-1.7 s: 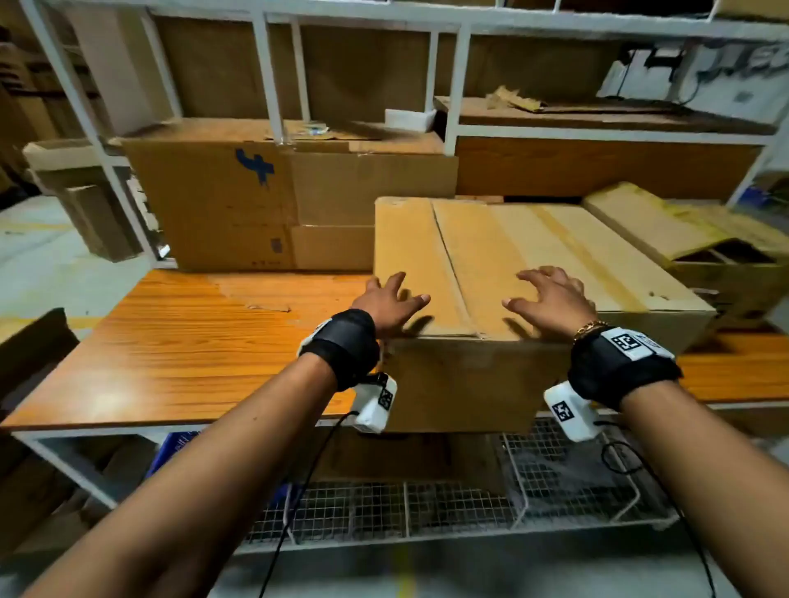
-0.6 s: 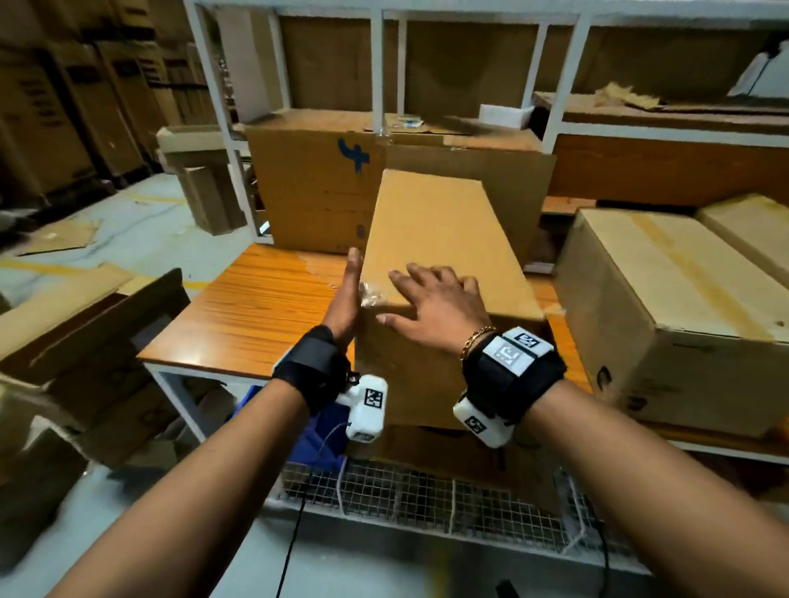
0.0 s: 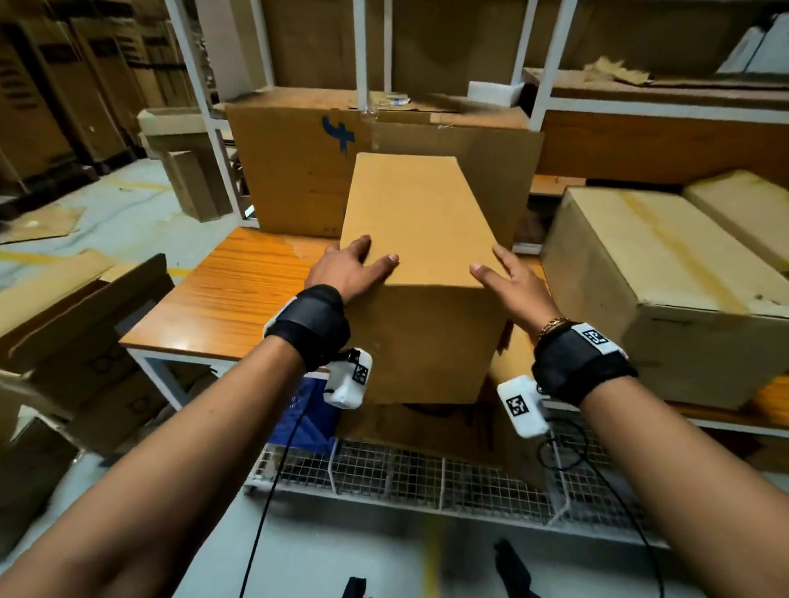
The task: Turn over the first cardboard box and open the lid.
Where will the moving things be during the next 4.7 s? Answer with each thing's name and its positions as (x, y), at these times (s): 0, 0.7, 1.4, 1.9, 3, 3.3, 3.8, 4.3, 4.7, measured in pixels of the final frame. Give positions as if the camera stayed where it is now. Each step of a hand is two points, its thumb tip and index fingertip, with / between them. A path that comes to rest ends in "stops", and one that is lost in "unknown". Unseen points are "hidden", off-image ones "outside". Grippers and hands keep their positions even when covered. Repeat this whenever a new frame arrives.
plain brown cardboard box: (417, 274) (342, 277) (319, 278) (329, 279) (318, 279) stops
left hand: (394, 255)/(366, 236) (229, 253)/(258, 274) (299, 291)/(262, 270) (332, 296)/(291, 272) (215, 310)/(218, 324) (231, 295)/(219, 319) (230, 293)/(217, 315) (217, 268)/(232, 281) (240, 266)/(234, 293)
right hand: (473, 263)/(493, 246) (272, 274)/(278, 222) (332, 283)/(351, 271) (379, 282)/(394, 267) (379, 285)/(385, 270) (352, 268)/(376, 258) (338, 275)/(367, 272) (357, 189)/(375, 208) (361, 214)/(389, 218)

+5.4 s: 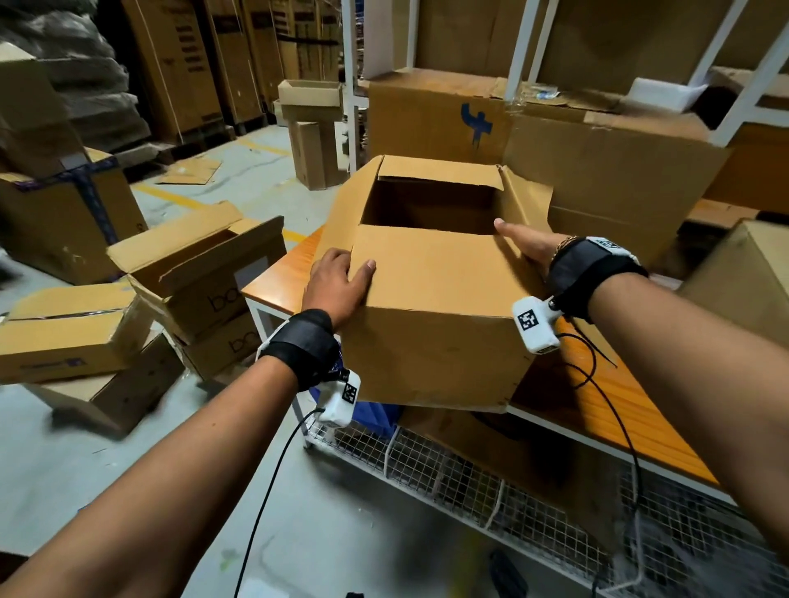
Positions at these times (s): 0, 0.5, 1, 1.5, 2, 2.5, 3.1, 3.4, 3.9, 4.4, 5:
plain brown cardboard box: (432, 274) (443, 281) (454, 295) (448, 299) (436, 283) (394, 285) (387, 296) (391, 309) (402, 291) (397, 285) (376, 288)
left hand: (371, 258)/(356, 267) (378, 249)/(344, 202) (324, 175)/(372, 199) (390, 348)/(390, 310) (370, 347)/(355, 324) (361, 311)/(324, 313) (375, 243)/(376, 203) (374, 237)/(370, 189) (376, 231)/(365, 185) (336, 226)/(349, 209) (316, 219)/(324, 219)
right hand: (499, 221)/(514, 243) (554, 230)/(537, 203) (606, 233)/(583, 243) (543, 350)/(547, 376) (491, 350)/(484, 336) (444, 365)/(431, 337) (397, 248)/(416, 241) (381, 236)/(406, 206) (408, 202)/(426, 182) (417, 191)/(426, 154) (415, 194)/(425, 164)

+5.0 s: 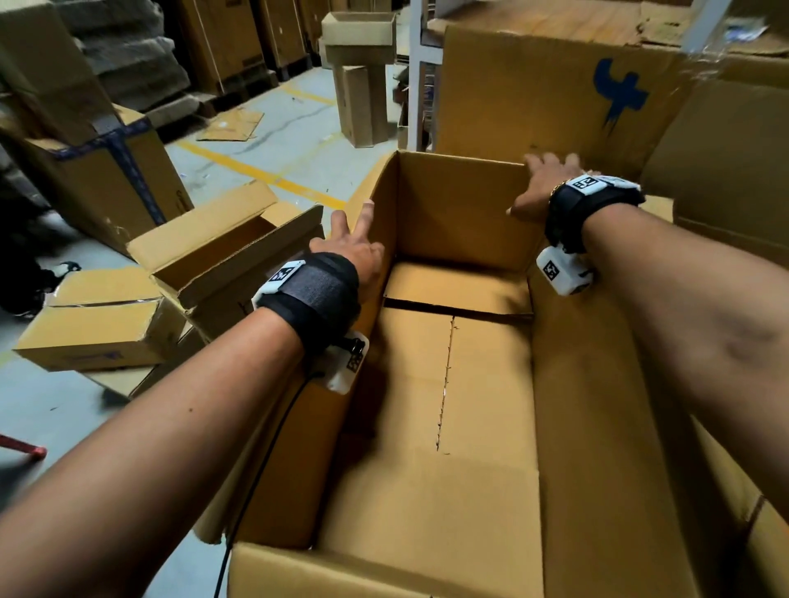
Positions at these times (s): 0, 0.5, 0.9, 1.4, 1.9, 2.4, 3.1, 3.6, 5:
plain brown cardboard box: (450, 376) (447, 378) (449, 371) (462, 357) (462, 349) (459, 363) (454, 417) (442, 362) (424, 289)
left hand: (363, 265)/(375, 260) (346, 288)/(370, 266) (351, 282)/(374, 258) (379, 256)/(396, 243) (365, 289)/(369, 254) (364, 368)/(344, 317) outside/(304, 477) (264, 529)/(275, 417) (306, 371)/(301, 291)
right hand: (510, 210)/(529, 160) (525, 178)/(564, 159) (555, 165)/(570, 168) unknown

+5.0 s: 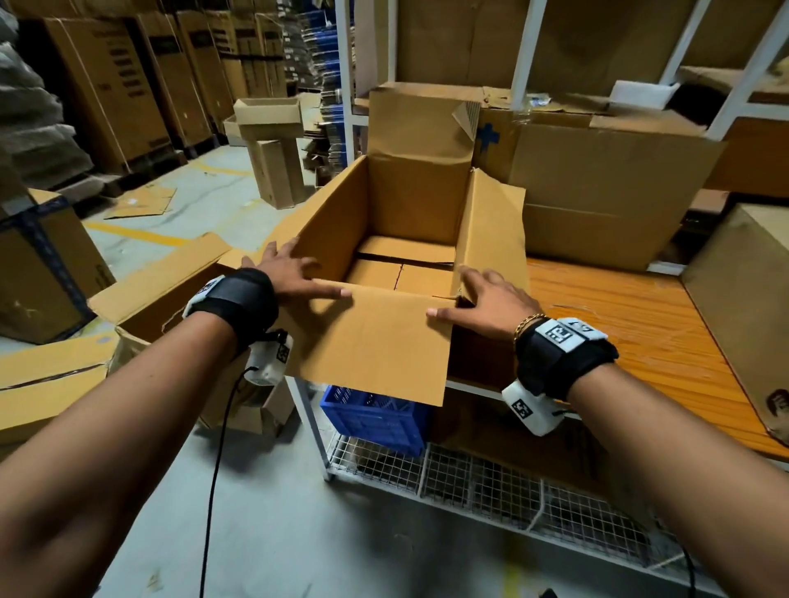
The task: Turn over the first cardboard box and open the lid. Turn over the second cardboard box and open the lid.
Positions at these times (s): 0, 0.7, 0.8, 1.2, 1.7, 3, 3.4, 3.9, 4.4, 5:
taped cardboard box with hazard label: (743, 314) (743, 314) (743, 314) (743, 314) (743, 314) outside outside outside outside (725, 316)
left hand: (345, 293)/(320, 261) (371, 293)/(336, 264) (386, 279)/(352, 242) (528, 262)/(497, 220) outside/(764, 266) outside outside/(745, 364) outside outside (687, 352)/(657, 361)
right hand: (430, 307)/(462, 264) (458, 300)/(485, 258) (467, 290)/(495, 252) (590, 289)/(617, 254) outside outside outside outside outside outside

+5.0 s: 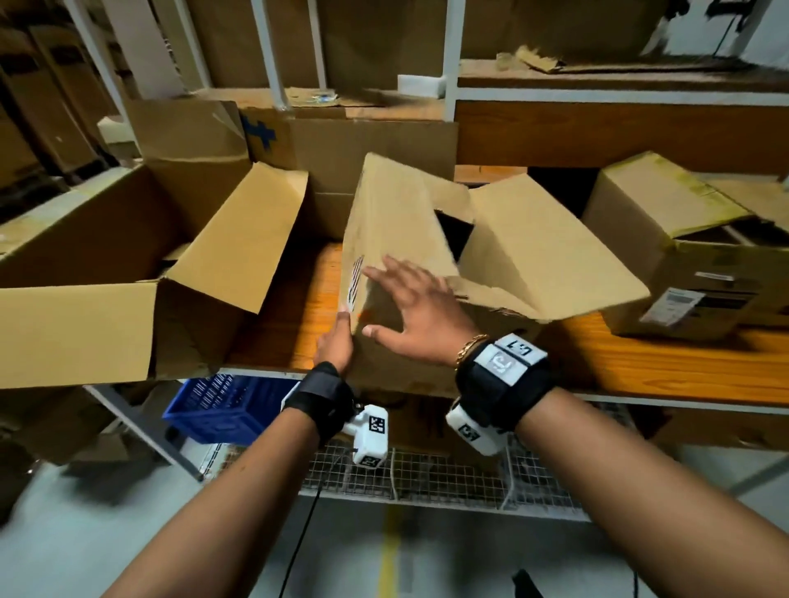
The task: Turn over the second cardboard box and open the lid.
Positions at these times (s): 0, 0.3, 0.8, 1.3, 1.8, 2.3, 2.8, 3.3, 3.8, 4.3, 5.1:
taped cardboard box with hazard label: (438, 271) (418, 291) (449, 285) (444, 288) (440, 286) (441, 288) (442, 287) (452, 289) (438, 293) (437, 287) (448, 309)
left hand: (347, 304)/(357, 317) (343, 285)/(368, 298) (380, 278)/(364, 273) (470, 305)/(448, 273) (337, 267)/(345, 223) (387, 302)/(375, 287) (386, 303)/(373, 281) (356, 253)/(377, 272) (411, 343)/(392, 315) (401, 341)/(380, 315) (389, 304)/(368, 293)
right hand: (367, 327)/(366, 263) (384, 314)/(395, 275) (489, 276)/(518, 235) (522, 300)/(536, 273) (523, 301)/(515, 279) (478, 264)/(510, 276) (425, 289)/(447, 292) (465, 206)/(482, 220) (468, 347)/(480, 315) (471, 331)/(483, 285) (405, 239)/(425, 217)

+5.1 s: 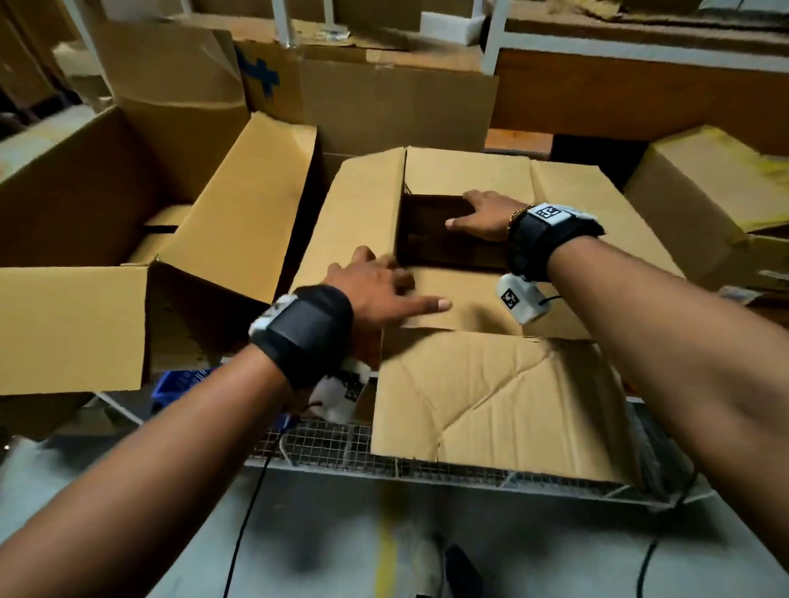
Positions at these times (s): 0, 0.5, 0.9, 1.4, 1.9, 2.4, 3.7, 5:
taped cardboard box with hazard label: (475, 296) (473, 295) (475, 290) (455, 281) (459, 287) (461, 281) (490, 301) (435, 183)
left hand: (442, 307)/(406, 286) (425, 226)/(420, 173) (402, 221)/(396, 203) (375, 232)/(373, 205) (403, 245)/(402, 206) (398, 291)/(388, 246) (401, 320)/(366, 289) (288, 209)/(228, 149)
right hand: (446, 219)/(467, 192) (441, 241)/(460, 211) (456, 187)/(474, 147) (451, 165)/(462, 130) (477, 188)/(494, 157) (570, 281)/(581, 262) (593, 329)/(593, 307) (586, 220)/(630, 157)

